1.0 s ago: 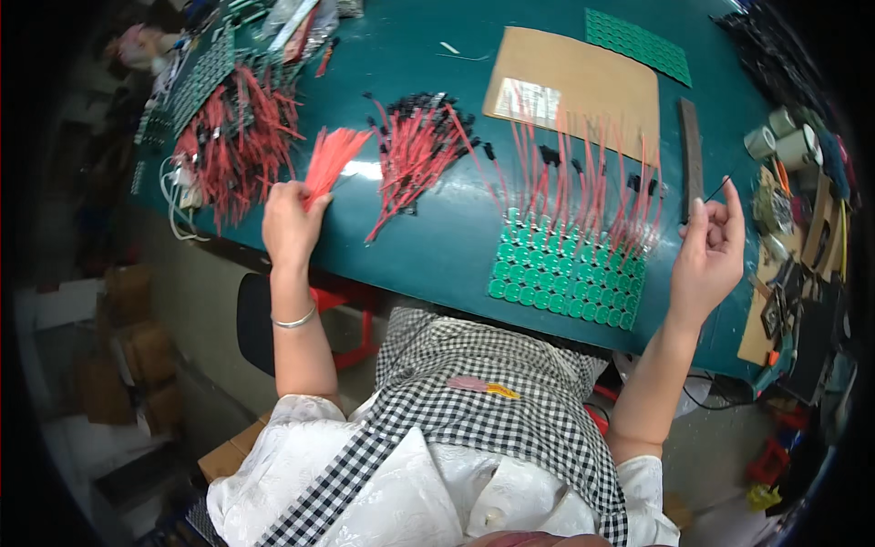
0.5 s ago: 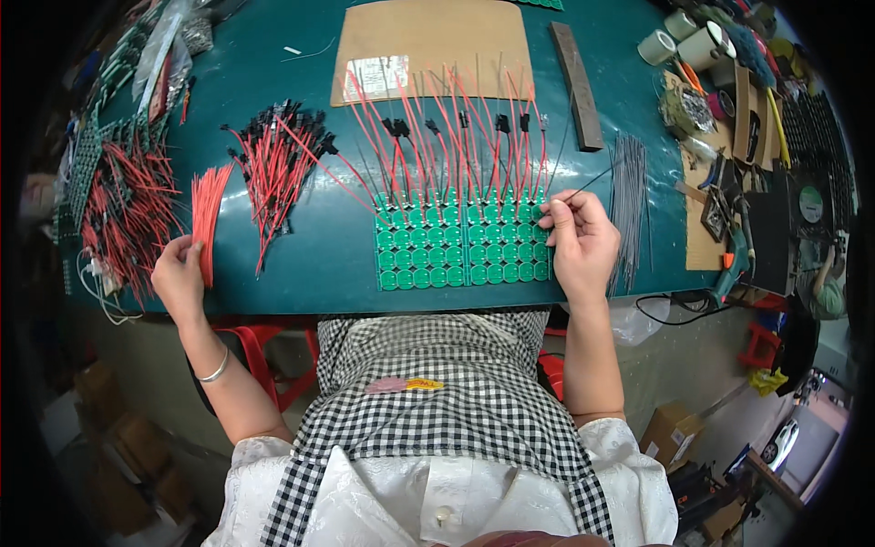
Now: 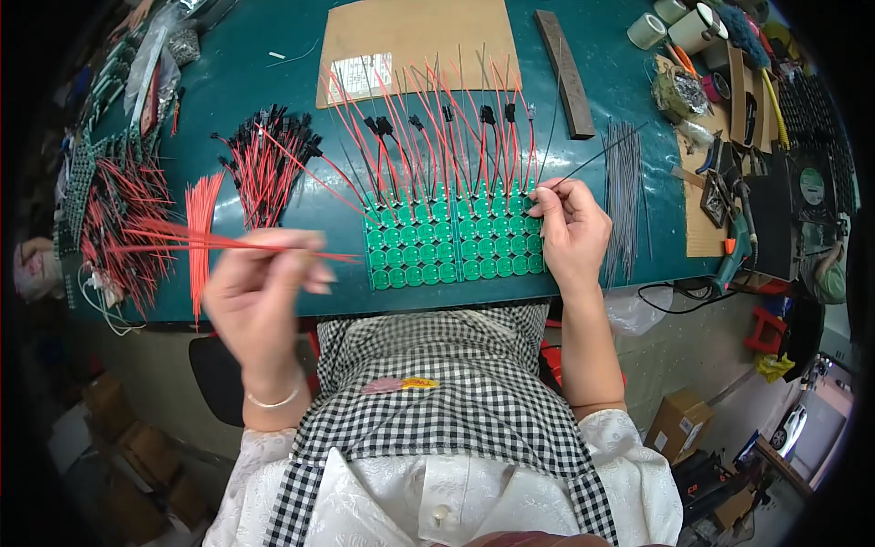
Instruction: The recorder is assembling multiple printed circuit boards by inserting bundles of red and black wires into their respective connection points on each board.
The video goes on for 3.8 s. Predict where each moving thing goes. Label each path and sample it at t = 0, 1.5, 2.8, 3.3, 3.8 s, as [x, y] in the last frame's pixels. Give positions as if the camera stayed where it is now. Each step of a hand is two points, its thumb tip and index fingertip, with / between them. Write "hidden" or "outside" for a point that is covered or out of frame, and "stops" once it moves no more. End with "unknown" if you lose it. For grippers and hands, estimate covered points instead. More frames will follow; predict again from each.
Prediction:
single black wire: [592, 159] [543, 135] stops
small bunch of red wires: [226, 242] [451, 142] [451, 145] [463, 139] [470, 141]
left hand: [294, 247]/[297, 231] [522, 202]/[509, 201] [513, 204]/[513, 183] [525, 202]/[521, 190] [531, 202]/[526, 195]
right hand: [539, 189]/[541, 191] [649, 214]/[655, 206] [552, 196]/[554, 195] [556, 195]/[559, 195] [556, 196]/[562, 197]

